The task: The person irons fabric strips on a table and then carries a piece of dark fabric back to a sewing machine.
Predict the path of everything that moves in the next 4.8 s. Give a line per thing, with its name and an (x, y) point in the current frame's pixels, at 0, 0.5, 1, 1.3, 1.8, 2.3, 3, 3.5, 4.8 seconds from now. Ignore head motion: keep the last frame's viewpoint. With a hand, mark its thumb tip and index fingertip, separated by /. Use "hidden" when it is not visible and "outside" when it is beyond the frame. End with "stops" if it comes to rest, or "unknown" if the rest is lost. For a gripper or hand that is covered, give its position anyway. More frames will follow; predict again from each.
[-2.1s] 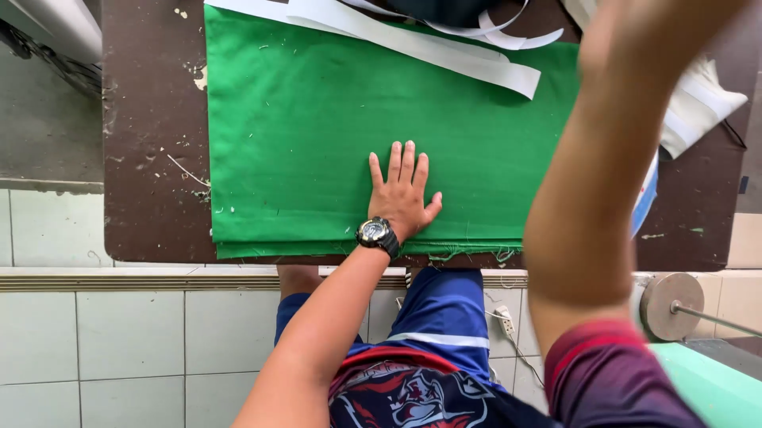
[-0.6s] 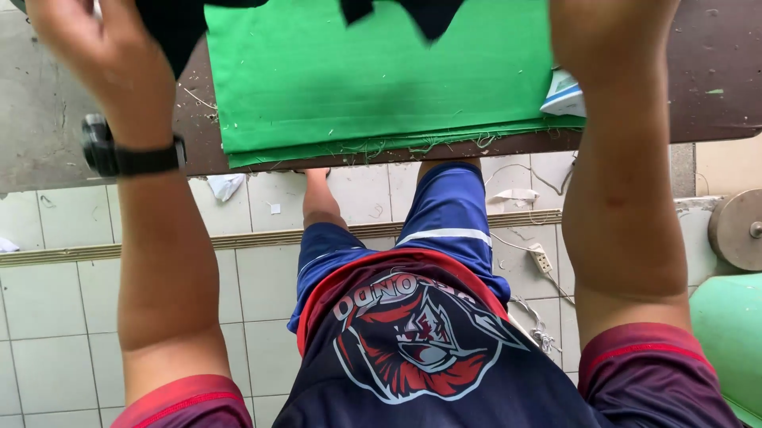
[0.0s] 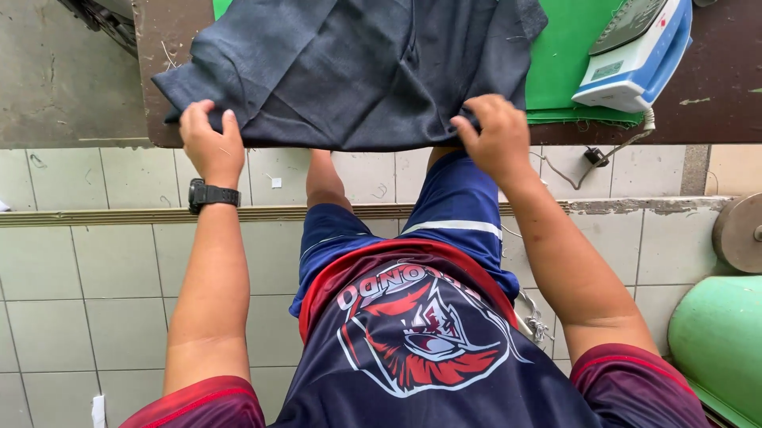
dark navy fabric piece: (363, 69) (358, 64) (236, 241) (277, 252) (172, 357) outside outside outside outside
left hand: (227, 114)/(209, 103) (168, 90)/(174, 102) unknown
right hand: (454, 119)/(467, 101) (515, 95)/(514, 95) (552, 100)/(552, 101) (439, 38)/(439, 37) (135, 185)/(147, 170) outside outside outside outside

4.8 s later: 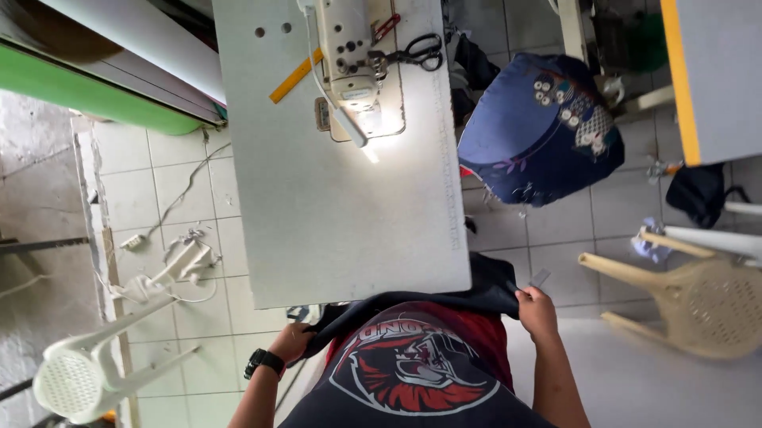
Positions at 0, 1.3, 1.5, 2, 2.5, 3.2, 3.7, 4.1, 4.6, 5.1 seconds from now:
dark navy fabric piece: (417, 302) (489, 236) (476, 184) (456, 155) (453, 161) (454, 166) (452, 174) (450, 187) (442, 212) (357, 263)
left hand: (316, 331)/(311, 340) (372, 357)/(363, 345) (352, 325)/(369, 328) (386, 278)/(386, 288) (405, 284)/(399, 289) (409, 272)/(407, 276) (397, 291)/(399, 296) (373, 318)/(377, 324) (348, 342)/(353, 341) unknown
right hand: (520, 291)/(516, 297) (597, 76)/(594, 80) (568, 26)/(565, 35) (521, 40)/(524, 50) (520, 42)/(518, 47) (512, 50)/(511, 55) (504, 52)/(503, 55) (503, 50)/(503, 53) (497, 70)/(503, 78) (439, 134)/(445, 141)

